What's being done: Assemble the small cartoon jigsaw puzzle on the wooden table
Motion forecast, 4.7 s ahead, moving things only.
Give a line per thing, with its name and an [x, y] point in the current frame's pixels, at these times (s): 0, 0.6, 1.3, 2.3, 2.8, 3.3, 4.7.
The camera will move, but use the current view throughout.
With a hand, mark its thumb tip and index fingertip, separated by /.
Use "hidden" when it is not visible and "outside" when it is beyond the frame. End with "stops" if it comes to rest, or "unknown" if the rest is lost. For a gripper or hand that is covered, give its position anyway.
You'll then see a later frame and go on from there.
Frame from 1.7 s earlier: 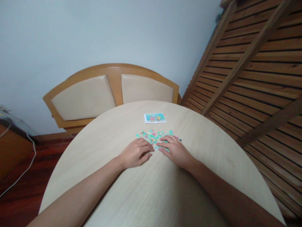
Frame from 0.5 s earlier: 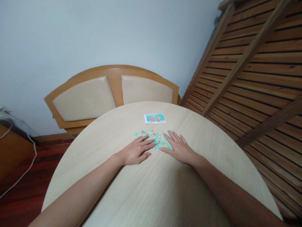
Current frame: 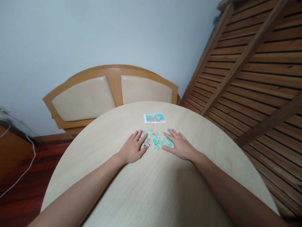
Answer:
pile of colorful jigsaw pieces: [156, 139] [157, 139] [154, 137] [154, 133] stops
left hand: [148, 146]/[147, 134] [150, 145]/[141, 131] [148, 143]/[140, 131] [151, 148]/[157, 147] [154, 161]/[160, 157] [150, 156]/[158, 156] [154, 153]/[155, 153]
right hand: [161, 148]/[163, 134] [165, 149]/[169, 132] [158, 152]/[166, 132] [160, 142]/[161, 134] [167, 144]/[165, 141] [169, 145]/[167, 144] [170, 147]/[170, 147]

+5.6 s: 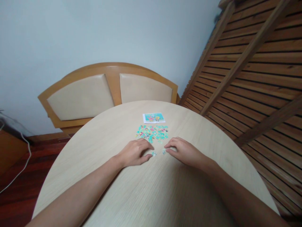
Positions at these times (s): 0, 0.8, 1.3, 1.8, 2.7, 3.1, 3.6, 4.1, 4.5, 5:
small blue patterned jigsaw piece: [164, 152] [162, 153] [160, 155] [159, 154] [160, 155] [161, 157] [161, 159] [161, 159] [161, 158] [160, 156]
left hand: [151, 155]/[154, 151] [153, 168]/[156, 163] stops
right hand: [166, 149]/[164, 150] [164, 154]/[162, 152] [161, 152]/[156, 151] [160, 152]/[156, 151] [162, 151]/[160, 152] [161, 154]/[159, 155] [161, 155]/[161, 154] [162, 152]/[162, 153] [161, 161]/[163, 157] [161, 154]/[160, 151]

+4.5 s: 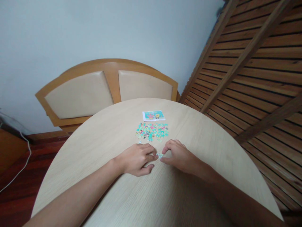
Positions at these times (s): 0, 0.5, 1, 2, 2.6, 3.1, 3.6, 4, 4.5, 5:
small blue patterned jigsaw piece: [161, 156] [160, 154] [159, 154] [159, 154] [159, 150] [159, 150] [159, 149] stops
left hand: [153, 167]/[156, 161] [153, 168]/[157, 161] [152, 168]/[157, 161] [153, 167]/[157, 161] [151, 157]/[155, 156] [149, 156]/[155, 156] [147, 144]/[150, 145] [153, 148]/[156, 147] [152, 152]/[155, 147] [154, 149]/[155, 149]
right hand: [161, 159]/[163, 154] [161, 152]/[160, 149] [158, 150]/[156, 150] [159, 149]/[159, 149] [161, 147]/[157, 146] [160, 145]/[156, 146] [159, 145]/[158, 144] [157, 147]/[157, 144] [159, 144]/[157, 144] [159, 145]/[157, 145]

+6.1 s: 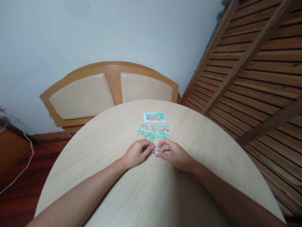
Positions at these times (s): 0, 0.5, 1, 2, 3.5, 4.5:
small blue patterned jigsaw piece: [156, 149] [154, 158] [156, 163] stops
left hand: [154, 147]/[156, 151] [152, 157]/[152, 158] [153, 158]/[153, 162] [142, 141]/[143, 135] [147, 144]/[151, 141] [143, 141]/[145, 134]
right hand: [156, 154]/[158, 148] [159, 154]/[158, 153] [160, 150]/[156, 146] [162, 147]/[157, 143] [166, 147]/[155, 144] [166, 143]/[164, 135]

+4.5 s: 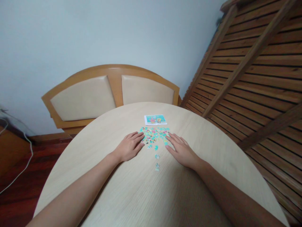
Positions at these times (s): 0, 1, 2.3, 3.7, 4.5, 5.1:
small pale blue jigsaw piece: [157, 156] [157, 156] [156, 159] [155, 161] stops
small white and blue jigsaw piece: [141, 147] [141, 147] [143, 151] [153, 156] [153, 158] [154, 158]
left hand: [143, 143]/[146, 136] [139, 141]/[141, 142] [141, 151]/[141, 151] [151, 152]/[154, 155] [153, 155]/[155, 157] [149, 151]/[152, 148]
right hand: [167, 146]/[165, 137] [167, 146]/[165, 138] [158, 161]/[157, 159] [157, 162]/[156, 160] [156, 162]/[159, 163] [160, 154]/[156, 148]

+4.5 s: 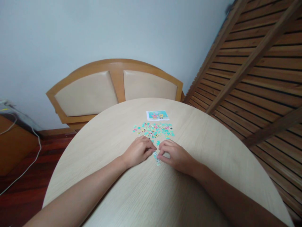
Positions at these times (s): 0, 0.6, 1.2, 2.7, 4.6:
small blue patterned jigsaw piece: [159, 163] [159, 163] [159, 163] [160, 165] [161, 170]
small teal jigsaw piece: [158, 143] [159, 142] hidden [156, 163] [157, 161]
left hand: [155, 150]/[157, 152] [151, 146]/[154, 144] [149, 151]/[150, 152] [154, 164]/[154, 165] [145, 124]/[143, 121]
right hand: [158, 156]/[161, 158] [162, 149]/[158, 144] [161, 153]/[154, 153] [162, 162]/[154, 149] [161, 161]/[156, 147]

